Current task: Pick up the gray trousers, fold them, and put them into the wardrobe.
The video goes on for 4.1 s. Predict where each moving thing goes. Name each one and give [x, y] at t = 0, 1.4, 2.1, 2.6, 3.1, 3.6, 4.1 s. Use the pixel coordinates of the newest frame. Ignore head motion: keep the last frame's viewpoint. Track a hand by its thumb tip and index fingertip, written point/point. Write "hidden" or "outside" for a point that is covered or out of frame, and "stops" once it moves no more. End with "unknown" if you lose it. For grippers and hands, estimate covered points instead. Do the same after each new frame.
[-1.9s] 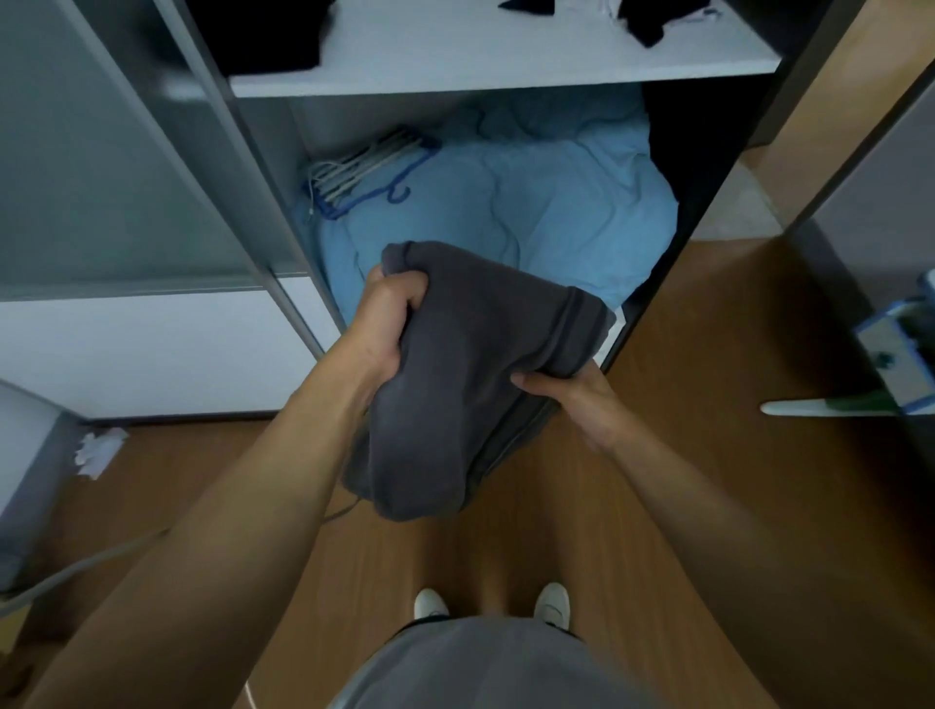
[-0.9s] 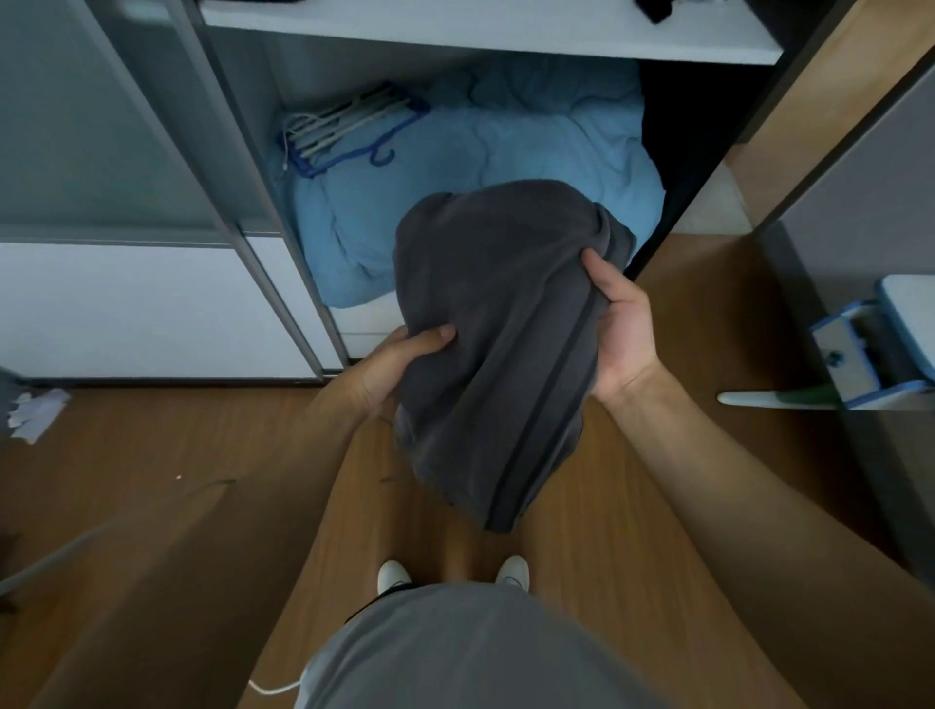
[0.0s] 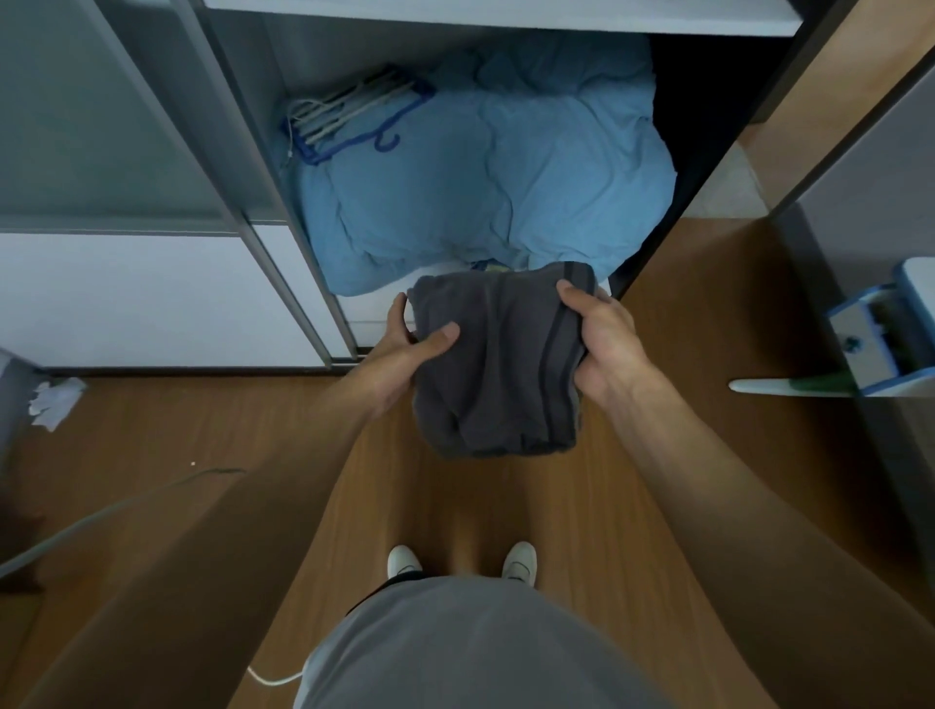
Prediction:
gray trousers: [500, 361] [553, 292] [681, 32] outside outside outside outside
left hand: [465, 330]/[415, 293] [513, 255]/[534, 188] [580, 65]/outside outside outside outside outside
right hand: [551, 287]/[550, 278] [634, 293]/[615, 320] [735, 30]/[665, 22] unknown

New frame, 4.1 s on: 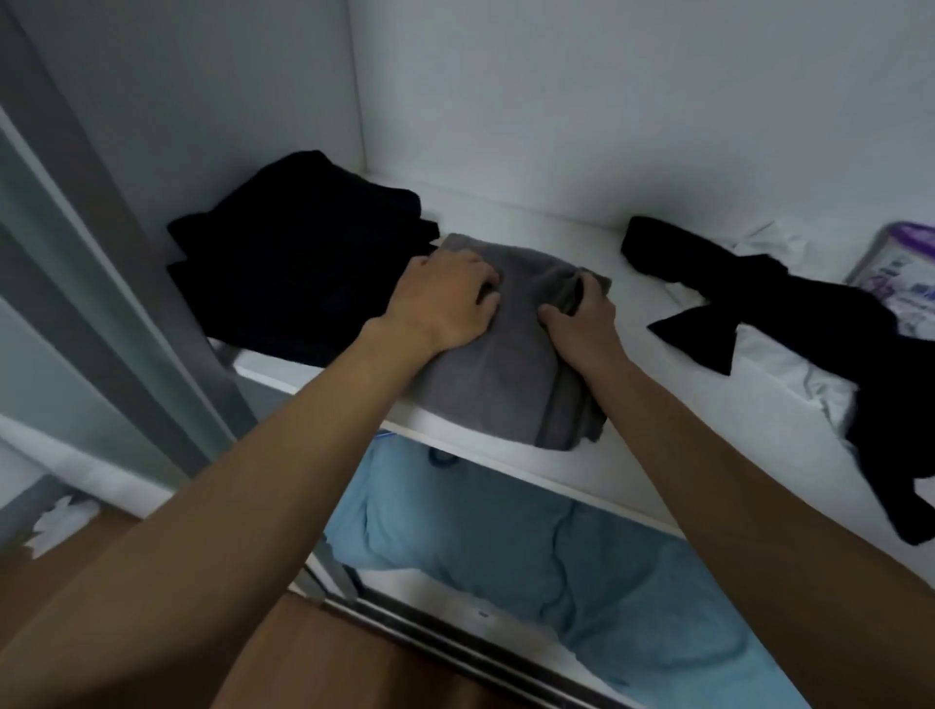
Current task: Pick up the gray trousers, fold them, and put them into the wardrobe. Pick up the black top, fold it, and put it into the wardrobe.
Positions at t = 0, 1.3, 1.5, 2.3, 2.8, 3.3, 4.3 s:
gray trousers: [508, 348] [475, 335] stops
black top: [811, 322] [882, 344] [881, 347] outside [843, 416] [652, 491] outside
left hand: [498, 288]/[497, 280] [771, 341]/[767, 360] [808, 356]/[807, 366] [905, 322]/[864, 381] [785, 388]/[798, 396] [557, 502]/[570, 525] outside
right hand: [541, 306]/[580, 272] outside outside outside [885, 488]/[869, 484] [721, 488]/[772, 388] outside

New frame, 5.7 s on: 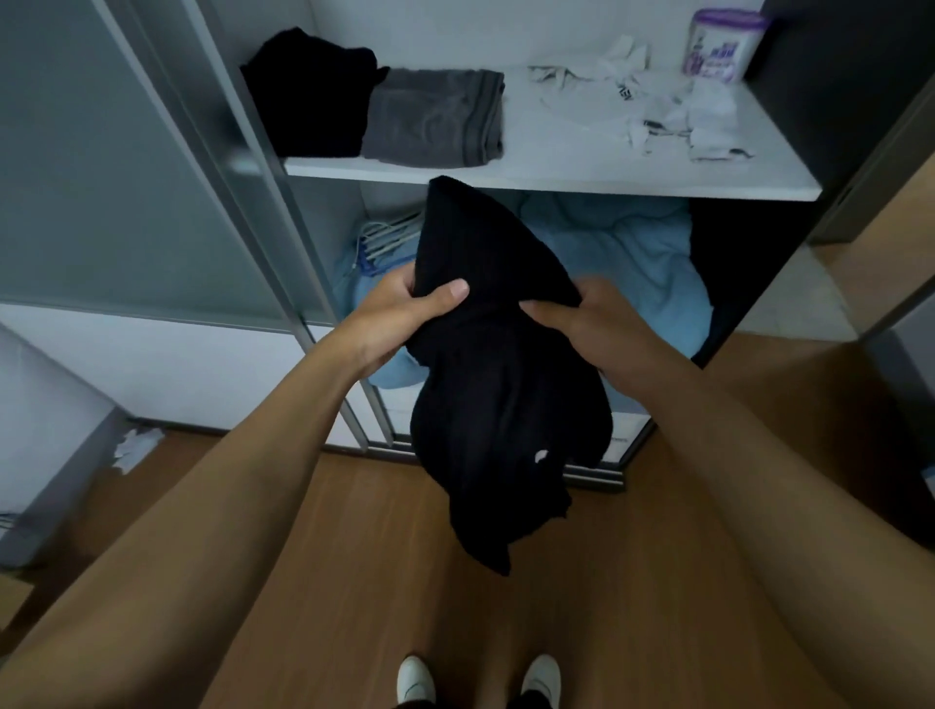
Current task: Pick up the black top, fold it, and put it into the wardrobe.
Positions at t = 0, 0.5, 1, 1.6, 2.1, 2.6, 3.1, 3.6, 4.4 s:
black top: [500, 373] [489, 334] [472, 423] [460, 424] [463, 481] [511, 466] [477, 480] [455, 488] [458, 490]
left hand: [467, 284]/[465, 276] [484, 442]/[478, 421] [478, 313]/[485, 331] [480, 301]/[476, 320] [421, 431]/[427, 448] [486, 452]/[513, 394] [478, 417]/[487, 419] [443, 405]/[460, 419] [467, 424]/[489, 409]
right hand: [518, 300]/[516, 312] [510, 197]/[504, 200] [509, 440]/[510, 402] [487, 498]/[474, 492] [562, 416]/[552, 404] [554, 416]/[507, 420] [561, 424]/[542, 398] [558, 430]/[536, 421] [496, 460]/[500, 462]

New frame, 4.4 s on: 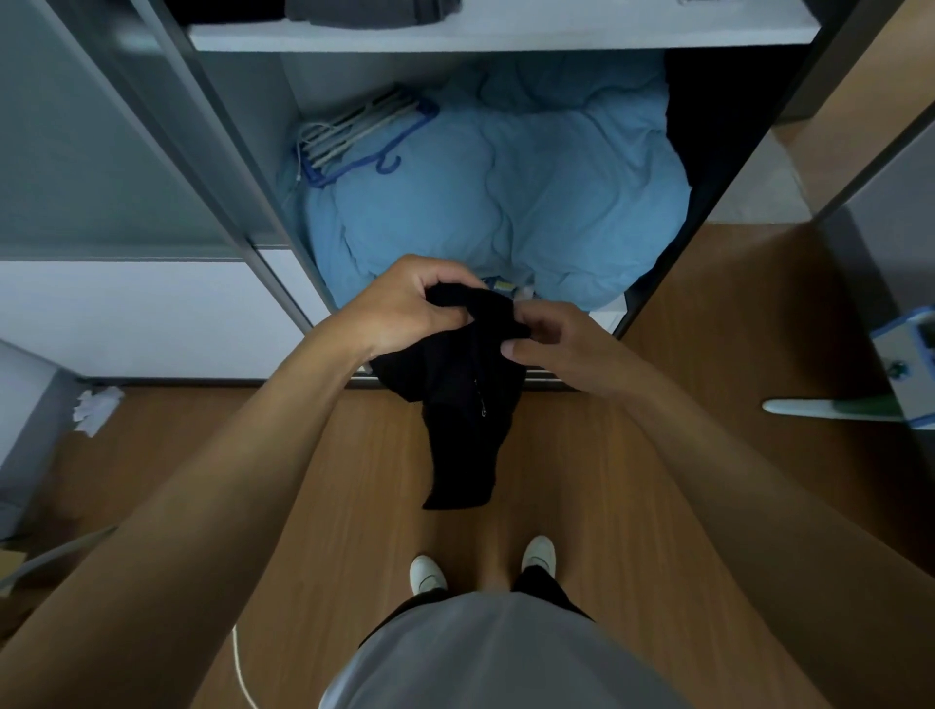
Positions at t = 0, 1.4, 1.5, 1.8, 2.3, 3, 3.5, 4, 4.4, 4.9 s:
black top: [465, 387] [513, 401] [516, 404] [539, 405] [520, 390] [509, 394] [514, 402] [497, 391] [482, 403] [486, 422]
left hand: [466, 319]/[490, 298] [454, 375]/[443, 361] [466, 375]/[467, 355] [488, 358]/[488, 355] [451, 318]/[454, 338] [475, 342]/[471, 364] [518, 320]/[524, 343] [507, 319]/[507, 332] [512, 319]/[508, 346] [505, 305]/[494, 346]
right hand: [501, 353]/[506, 354] [539, 322]/[539, 312] [531, 323]/[538, 317] [533, 318]/[527, 308] [572, 331]/[586, 338] [606, 315]/[603, 334] [542, 325]/[527, 337] [515, 344]/[490, 322] [507, 312]/[501, 308] [488, 339]/[498, 326]

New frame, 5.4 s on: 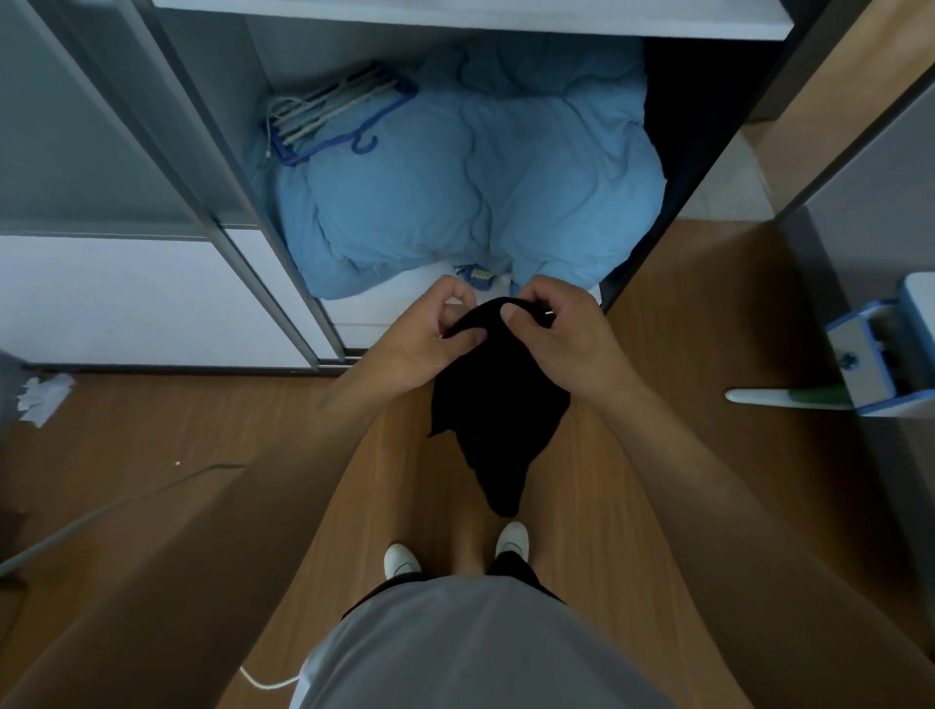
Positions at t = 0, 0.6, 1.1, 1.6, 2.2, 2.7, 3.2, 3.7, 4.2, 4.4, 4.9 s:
black top: [497, 398] [496, 404] [472, 411] [478, 381] [453, 358] [449, 376] [499, 372] [479, 371] [438, 355] [436, 356] [452, 400]
left hand: [482, 330]/[475, 318] [465, 335]/[471, 324] [455, 310]/[459, 336] [445, 330]/[436, 354] [434, 295]/[419, 328] [408, 339]/[401, 346] [448, 382]/[466, 357] [412, 365]/[417, 369] [350, 316]/[379, 313] [343, 314]/[368, 318] [377, 344]/[402, 353]
right hand: [506, 305]/[520, 325] [490, 312]/[513, 325] [481, 320]/[482, 310] [498, 309]/[517, 324] [495, 300]/[501, 323] [500, 297]/[525, 315] [507, 270]/[530, 285] [527, 290]/[555, 294] [528, 321]/[519, 336] [470, 312]/[480, 332] [496, 341]/[492, 354]

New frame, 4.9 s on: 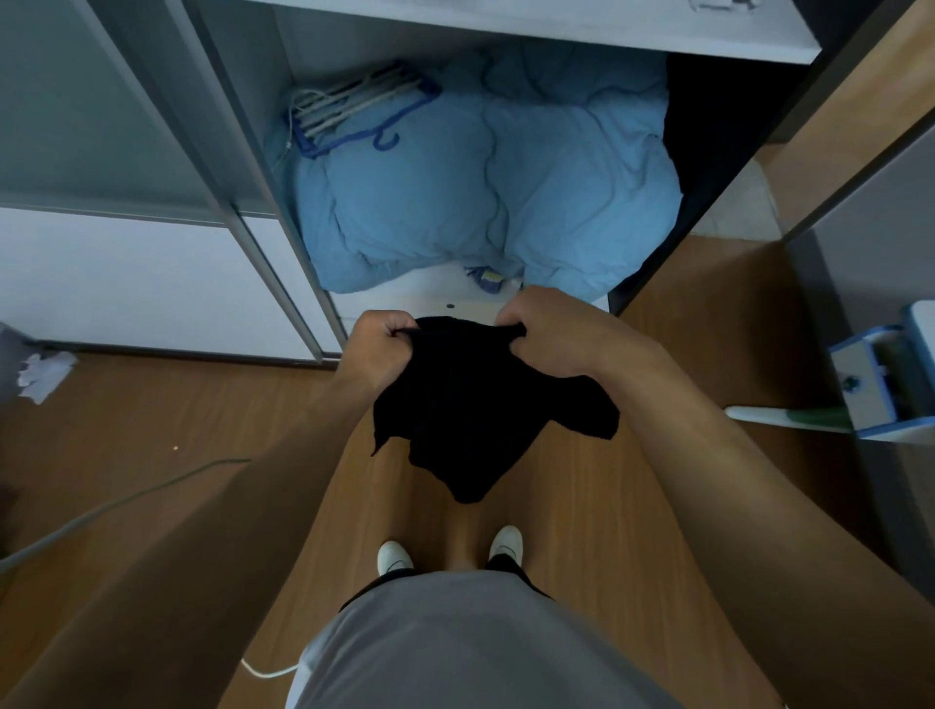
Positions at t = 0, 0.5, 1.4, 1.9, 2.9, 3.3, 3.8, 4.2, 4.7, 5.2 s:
black top: [470, 398] [490, 409] [477, 403] [488, 408] [499, 393] [509, 371] [492, 375] [484, 373] [495, 360] [493, 343]
left hand: [396, 338]/[422, 348] [423, 400]/[440, 405] [362, 351]/[378, 346] [442, 363]/[436, 368] [487, 334]/[495, 353] [479, 329]/[491, 341] [457, 277]/[479, 296] [451, 267]/[479, 286] [483, 261]/[491, 273] [470, 267]/[483, 268]
right hand: [519, 341]/[514, 354] [494, 334]/[465, 351] [482, 380]/[519, 389] [463, 363]/[507, 371] [519, 381]/[533, 377] [603, 270]/[587, 287] [543, 328]/[518, 323] [486, 349]/[497, 319] [538, 271]/[517, 282] [536, 261]/[528, 259]

